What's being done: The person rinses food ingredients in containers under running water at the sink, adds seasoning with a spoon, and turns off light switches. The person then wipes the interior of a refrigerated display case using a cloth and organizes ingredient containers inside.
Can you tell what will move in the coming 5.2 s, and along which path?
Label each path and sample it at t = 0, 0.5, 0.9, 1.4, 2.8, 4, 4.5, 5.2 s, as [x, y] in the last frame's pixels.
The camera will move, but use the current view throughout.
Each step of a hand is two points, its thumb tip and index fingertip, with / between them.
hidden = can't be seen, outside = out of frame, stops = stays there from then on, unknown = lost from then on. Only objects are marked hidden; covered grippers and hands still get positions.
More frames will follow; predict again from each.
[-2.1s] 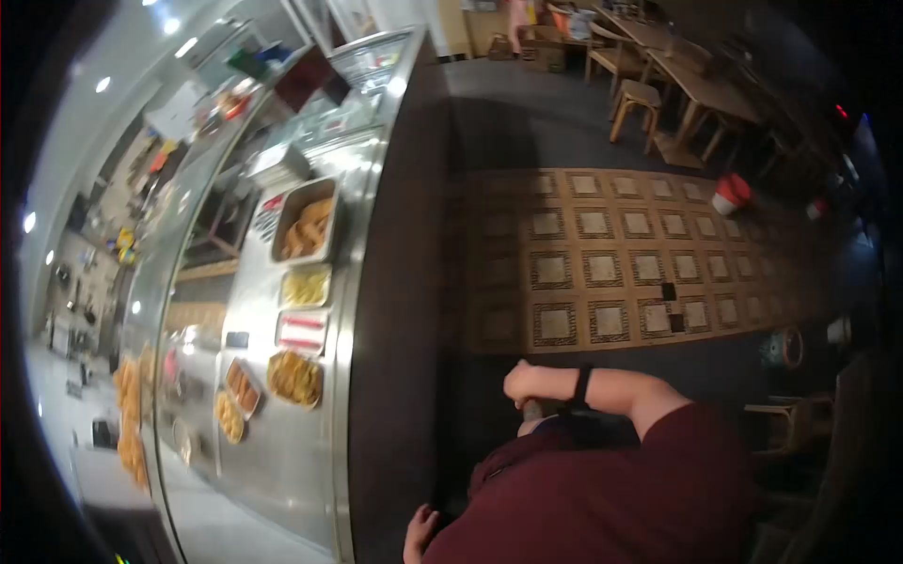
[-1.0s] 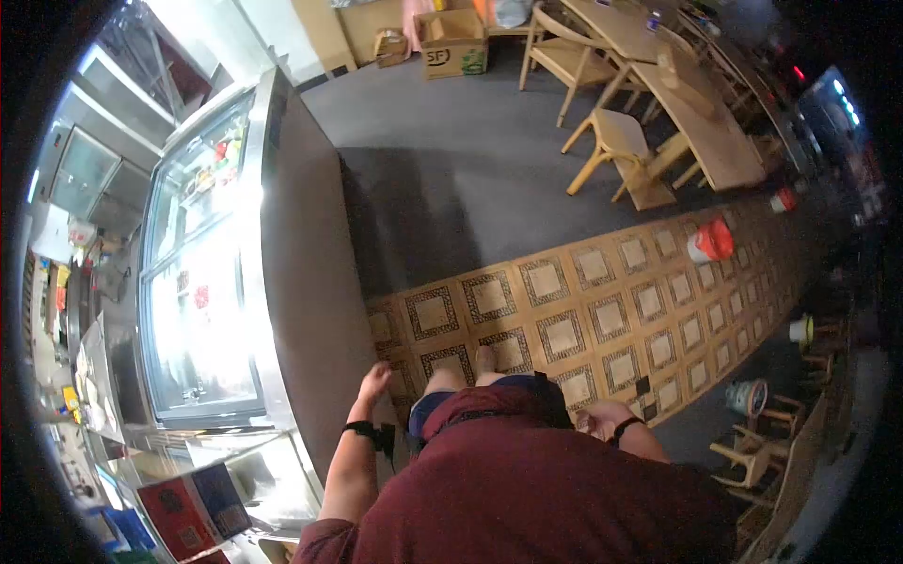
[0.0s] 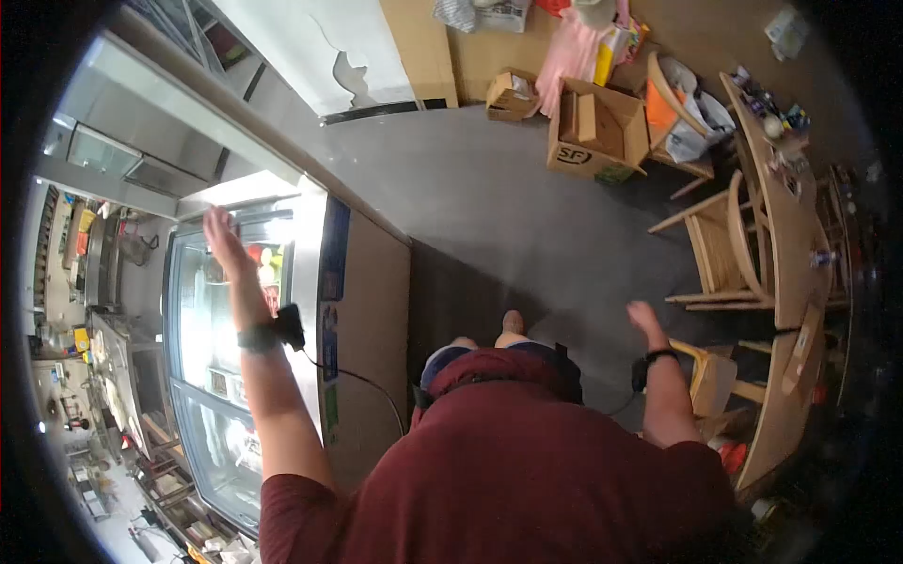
left hand: [211, 211]/[212, 205] [187, 153]/[186, 158] [186, 134]/[186, 144] [355, 148]/[358, 148] [167, 251]/[171, 250] [167, 444]/[171, 444] [190, 494]/[193, 493] [221, 549]/[223, 547]
right hand: [627, 309]/[627, 310] [495, 103]/[499, 109] [406, 74]/[410, 75] [253, 92]/[254, 96] [151, 228]/[153, 226] [148, 425]/[150, 423] [178, 496]/[181, 496] outside

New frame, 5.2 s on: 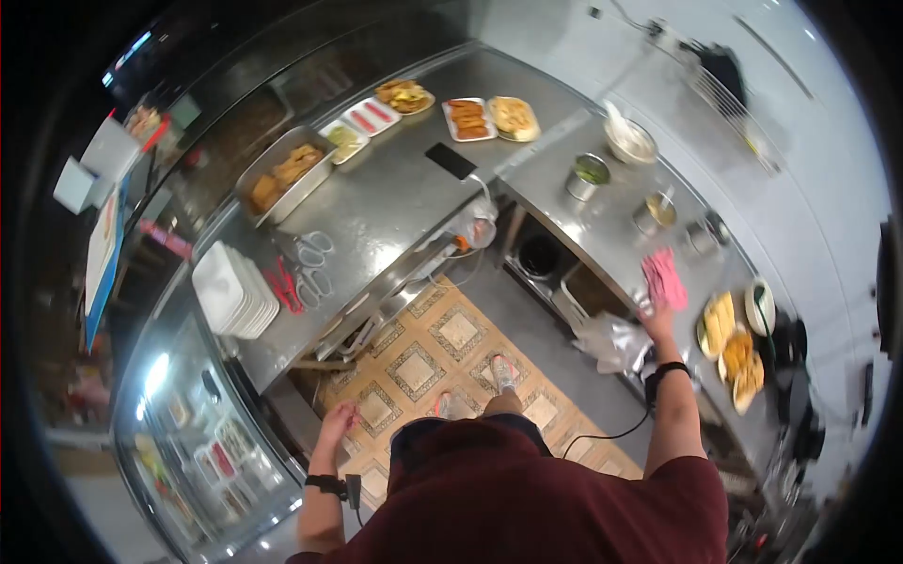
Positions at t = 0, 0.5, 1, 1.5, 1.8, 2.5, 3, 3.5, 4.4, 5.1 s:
pink cleaning cloth: [665, 279] [650, 270] [499, 353] [339, 413] [289, 415] [194, 450] [218, 396] [194, 352] [174, 369] [175, 365]
sliding glass display case lid: [209, 420] [209, 420] [209, 420] [209, 420] [214, 431] [194, 448] [173, 438] [172, 435] [175, 444] [174, 436]
white container of shellfish with a spoon: [236, 444] [236, 444] [236, 444] [236, 444] [236, 444] [236, 444] [236, 444] [236, 444] [239, 461] [241, 465]
left hand: [349, 406]/[354, 406] [363, 482]/[363, 478] [275, 498]/[274, 493] [212, 407]/[204, 400] [209, 390]/[194, 381] [188, 426]/[174, 415] [166, 424]/[157, 415] stops
right hand: [638, 312]/[654, 293] [640, 261]/[648, 253] [477, 335]/[472, 339] [327, 385]/[322, 393] [283, 385]/[283, 395] [194, 439]/[204, 433] [242, 407]/[237, 390] [213, 336]/[213, 323] [230, 438]/[235, 435] [207, 372]/[210, 364]

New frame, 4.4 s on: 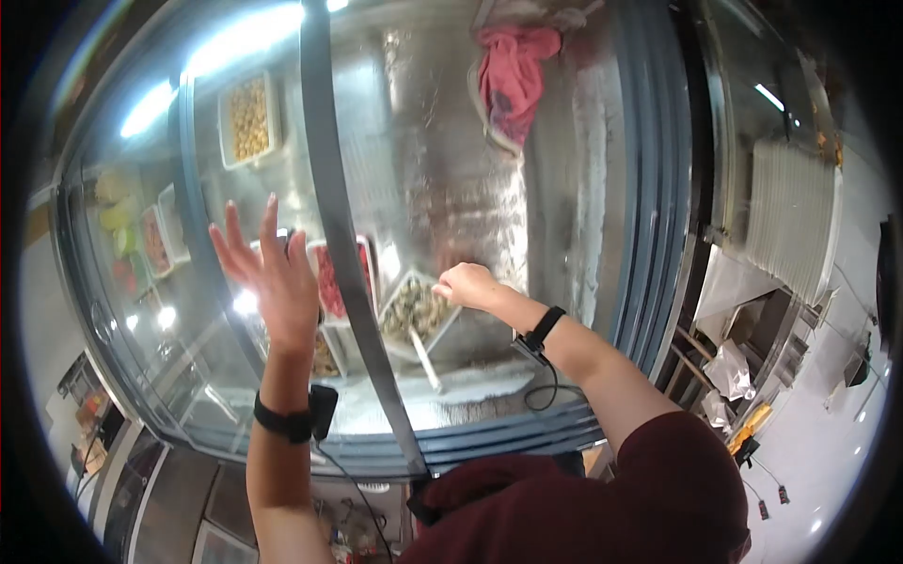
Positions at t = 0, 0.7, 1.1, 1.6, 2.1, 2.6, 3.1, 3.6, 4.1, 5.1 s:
pink cleaning cloth: [512, 80] [497, 63] [450, 72] [510, 51] [530, 47] [531, 83] [511, 164] [483, 112] [525, 61] [411, 74]
sliding glass display case lid: [233, 240] [235, 206] [233, 192] [231, 195] [231, 186] [230, 194] [221, 228] [228, 202] [242, 192] [248, 198]
right hand: [440, 274]/[445, 264] [478, 110]/[484, 96] [386, 114]/[388, 83] [467, 67]/[470, 37] [498, 74]/[516, 40] [498, 127]/[521, 89] [539, 151]/[540, 131] [413, 150]/[414, 118] [503, 87]/[502, 63] [396, 107]/[387, 76]

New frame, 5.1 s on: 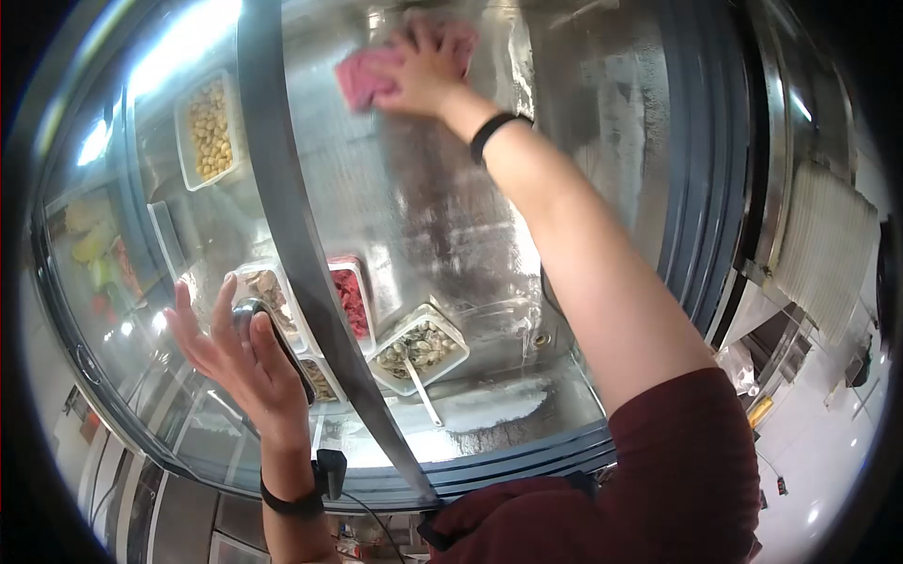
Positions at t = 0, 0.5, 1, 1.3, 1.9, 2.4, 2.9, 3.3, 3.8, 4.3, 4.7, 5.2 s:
pink cleaning cloth: [402, 66] [541, 213] [530, 347] [588, 423] [697, 532] [683, 516] [655, 533] [626, 541] [609, 552] [582, 559] outside outside
sliding glass display case lid: [198, 261] [181, 355] [228, 518] outside outside hidden hidden hidden hidden hidden hidden hidden
left hand: [251, 316]/[229, 281] [249, 321]/[221, 292] [254, 328]/[212, 320] [293, 410]/[222, 396] [684, 550]/[694, 542] [746, 459]/[750, 449] [713, 493]/[712, 491] [690, 500]/[689, 497] [651, 529]/[649, 529] [626, 541]/[625, 539] [614, 545]/[614, 542] outside
right hand: [384, 104]/[371, 66] [519, 236]/[532, 201] [535, 345]/[530, 323] [609, 428]/[608, 396] [706, 533]/[721, 514] [680, 522]/[687, 514] [652, 538]/[652, 536] [622, 546]/[621, 544] [608, 557]/[604, 556] [579, 563]/[579, 561] outside outside

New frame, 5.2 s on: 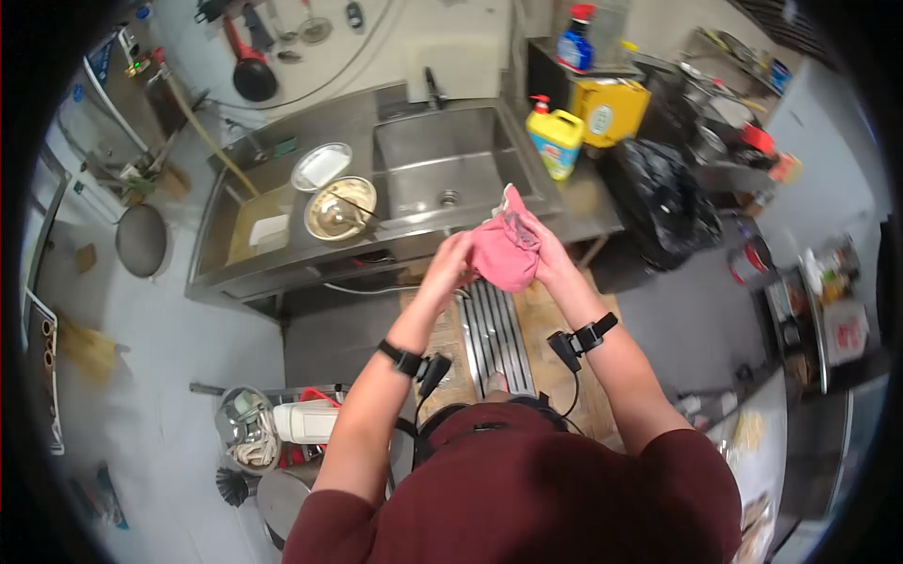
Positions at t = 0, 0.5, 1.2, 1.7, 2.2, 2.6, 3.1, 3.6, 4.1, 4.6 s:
pink cleaning cloth: [504, 248] [446, 148] [444, 136] [451, 146] [449, 142] [444, 142] [445, 142] [442, 143] [426, 136] [447, 160]
left hand: [466, 242]/[468, 240] [424, 136]/[424, 136] [439, 139]/[442, 137] [441, 147]/[438, 140] [441, 137]/[444, 136] [439, 148]/[437, 143] [445, 130]/[445, 135] [443, 143]/[442, 143] [412, 129]/[421, 129] [426, 166]/[443, 166]
right hand: [520, 216]/[510, 206] [480, 140]/[476, 143] [441, 109]/[442, 111] [445, 137]/[440, 141] [453, 138]/[449, 139] [448, 125]/[447, 130] [445, 139]/[443, 142] [441, 127]/[437, 130] [433, 170]/[431, 162] [451, 146]/[441, 137]

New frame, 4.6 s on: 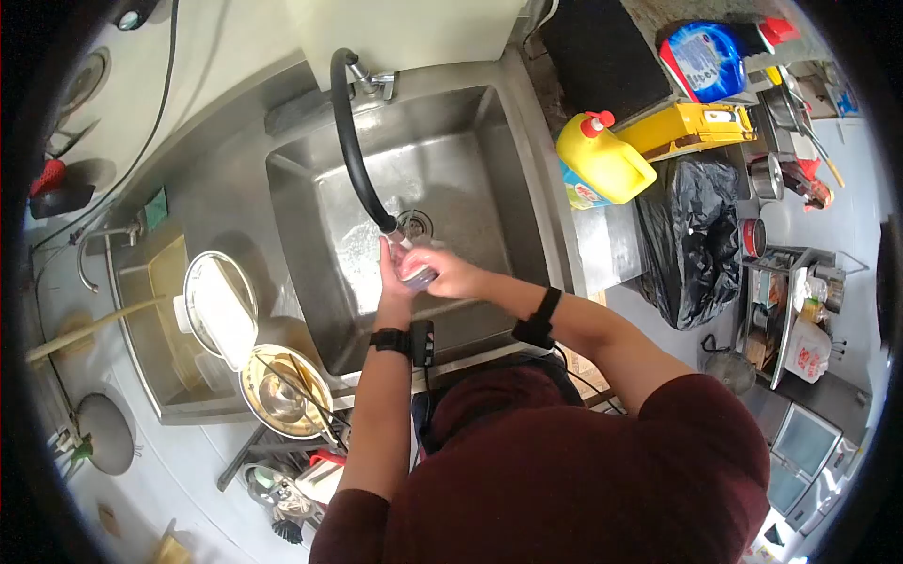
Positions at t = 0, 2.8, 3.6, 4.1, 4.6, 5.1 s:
pink cleaning cloth: [416, 271] [455, 557] outside outside outside outside
left hand: [375, 244]/[406, 239] outside/[436, 553] outside outside outside outside
right hand: [427, 287]/[404, 271] [438, 323]/[450, 296] [428, 553]/[427, 548] outside outside outside

